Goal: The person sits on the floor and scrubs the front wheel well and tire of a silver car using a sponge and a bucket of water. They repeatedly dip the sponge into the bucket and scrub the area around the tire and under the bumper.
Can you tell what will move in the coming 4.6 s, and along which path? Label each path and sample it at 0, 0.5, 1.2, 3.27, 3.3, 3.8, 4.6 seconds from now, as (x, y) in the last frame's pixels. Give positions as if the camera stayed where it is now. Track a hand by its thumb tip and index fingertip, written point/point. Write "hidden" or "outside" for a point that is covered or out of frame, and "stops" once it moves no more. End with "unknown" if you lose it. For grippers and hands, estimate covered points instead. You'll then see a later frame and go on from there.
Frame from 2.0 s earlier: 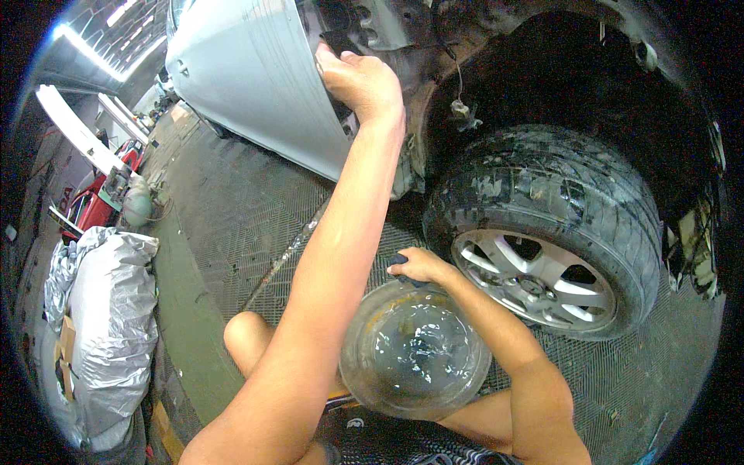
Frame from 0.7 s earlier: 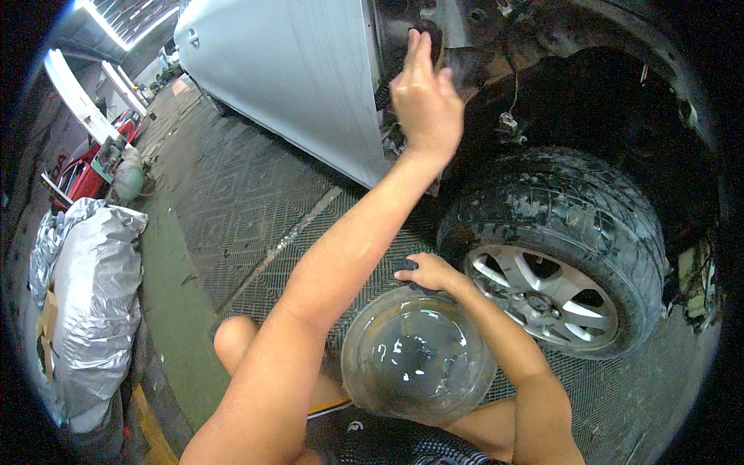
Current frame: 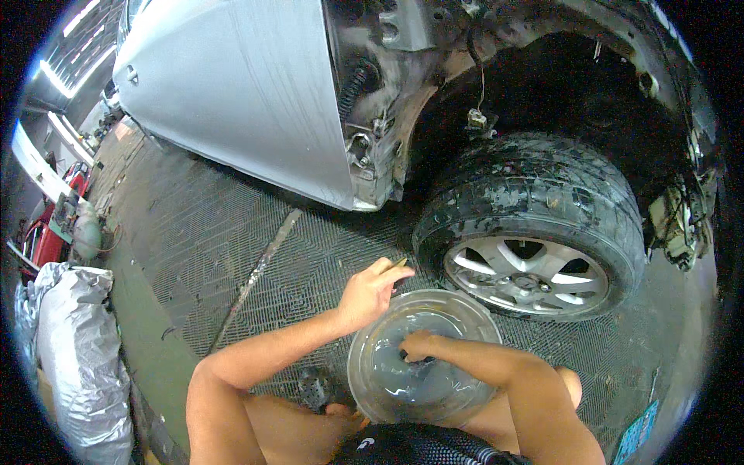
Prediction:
folded black and yellow sandpaper: (399, 267) (392, 221) (400, 139) (386, 107) (393, 106) (390, 86) (378, 103)
dark blue cloth sponge: (409, 353) (424, 270) (396, 291) (366, 290) stops
left hand: (395, 281)/(407, 271) (394, 223)/(395, 215) (401, 136)/(384, 132) (408, 144)/(400, 104) (411, 134)/(403, 94) (411, 123)/(406, 83) (415, 121)/(365, 97)
right hand: (402, 363)/(400, 351) (396, 268)/(406, 262) (380, 295)/(393, 285) (362, 302)/(372, 290) (363, 302)/(371, 290) (363, 297)/(370, 282) (365, 297)/(373, 285)

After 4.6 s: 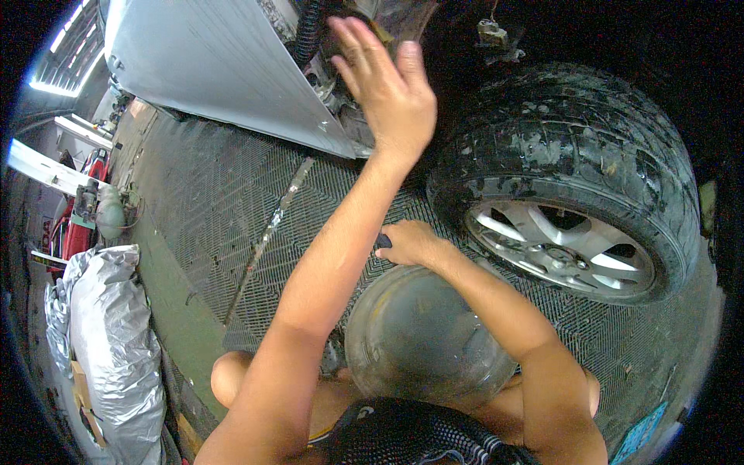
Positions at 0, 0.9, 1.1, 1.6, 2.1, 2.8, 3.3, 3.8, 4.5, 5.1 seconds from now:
folded black and yellow sandpaper: (362, 28) (344, 32) (340, 18) (340, 25) (356, 30) (380, 222) (394, 218) (413, 212) (439, 83) outside
dark blue cloth sponge: (384, 242) (383, 241) (382, 240) (382, 242) (382, 241) (420, 314) (389, 233) (425, 305) (418, 246) (425, 253)
left hand: (414, 45)/(345, 24) (406, 43)/(333, 25) (407, 36)/(329, 19) (420, 52)/(342, 25) (388, 53)/(370, 39) (360, 213)/(366, 204) (405, 231)/(412, 219) (399, 221)/(402, 205) (425, 262)/(418, 220) (430, 272)/(427, 230)
right hand: (378, 255)/(389, 240) (378, 256)/(387, 241) (377, 255)/(388, 240) (377, 256)/(388, 241) (379, 256)/(387, 239) (414, 324)/(415, 314) (367, 254)/(388, 237) (405, 268)/(409, 269) (423, 83)/(442, 82) outside

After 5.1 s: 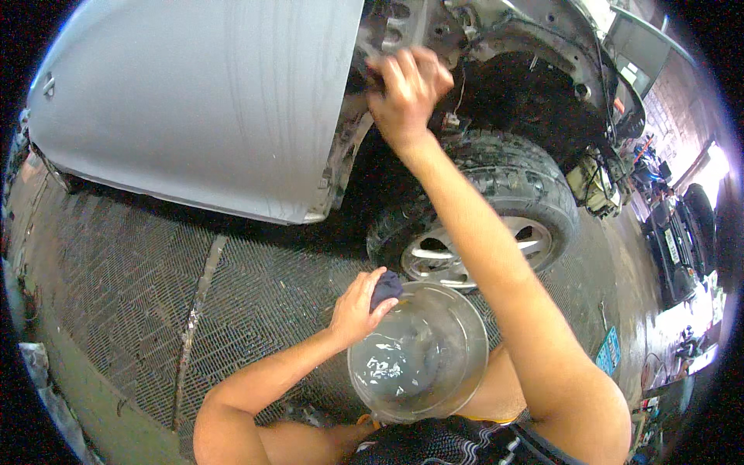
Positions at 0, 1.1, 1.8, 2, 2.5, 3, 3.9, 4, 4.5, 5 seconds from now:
folded black and yellow sandpaper: (377, 76) (381, 80) (378, 80) (364, 62) (327, 20) (405, 78) (374, 99) (358, 124) (364, 110) (398, 86)
right hand: (376, 78)/(375, 68) (385, 81)/(381, 70) (381, 80)/(380, 68) (356, 26)/(353, 22) (339, 43)/(341, 42) (405, 79)/(407, 70) (371, 106)/(377, 92) (359, 131)/(366, 115) (359, 115)/(370, 105) (376, 79)/(395, 84)

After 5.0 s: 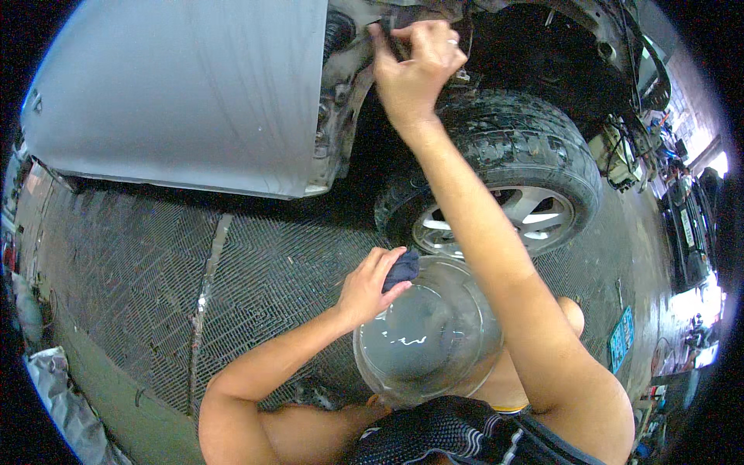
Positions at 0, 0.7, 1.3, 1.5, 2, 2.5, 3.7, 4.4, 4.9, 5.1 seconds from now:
folded black and yellow sandpaper: (392, 41) (350, 58) (387, 166) (353, 87) (339, 69) (339, 115) (342, 121) (354, 112) (334, 93) (329, 86)
right hand: (365, 36)/(388, 39) (342, 67)/(356, 58) (372, 165)/(381, 157) (366, 93)/(355, 79) (353, 86)/(342, 80) (345, 116)/(348, 106) (338, 121)/(344, 112) (335, 106)/(354, 113) (349, 86)/(346, 81) (339, 78)/(339, 79)

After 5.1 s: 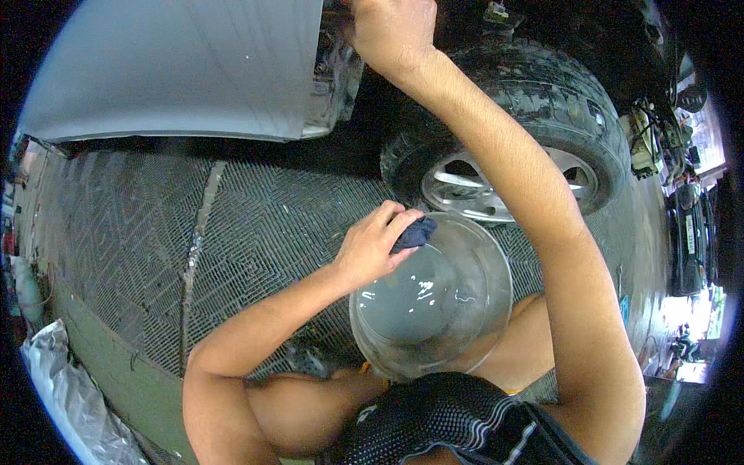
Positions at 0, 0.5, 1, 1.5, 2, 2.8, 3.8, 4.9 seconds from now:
folded black and yellow sandpaper: (341, 12) (339, 10) (338, 8) (337, 6) (364, 10) (351, 59) (368, 18) (303, 136)
dark blue cloth sponge: (414, 232) (416, 232) (417, 233) (413, 233) (418, 235) (375, 318) outside (384, 331)
left hand: (413, 251)/(418, 214) (415, 249)/(422, 214) (415, 251)/(422, 215) (412, 250)/(421, 215) (412, 248)/(421, 220) (377, 317)/(384, 313) outside (381, 339)/(388, 326)
right hand: (353, 3)/(353, 5) outside (354, 2)/(358, 2) (344, 6)/(348, 6) (375, 18)/(376, 9) (333, 57)/(347, 50) (369, 8)/outside (318, 145)/(315, 116)

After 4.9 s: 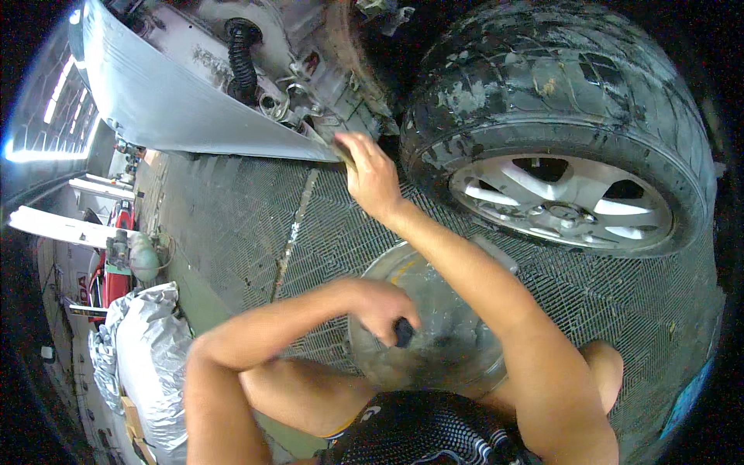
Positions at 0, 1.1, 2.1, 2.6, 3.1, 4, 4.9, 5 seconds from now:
folded black and yellow sandpaper: (342, 150) (370, 133) (388, 175) (396, 145) (384, 106) (369, 108) (379, 107) (377, 108)
dark blue cloth sponge: (402, 331) (402, 308) (418, 306) (425, 301) stops
left hand: (393, 337)/(411, 328) (382, 317)/(400, 296) (401, 317)/(414, 296) (410, 313)/(421, 293) (415, 309)/(421, 293) (411, 311)/(420, 294) stops
right hand: (358, 155)/(349, 132) (364, 143)/(378, 115) (386, 179)/(386, 172) (389, 139)/(399, 136) (369, 100)/(389, 95) (352, 99)/(380, 98) stops

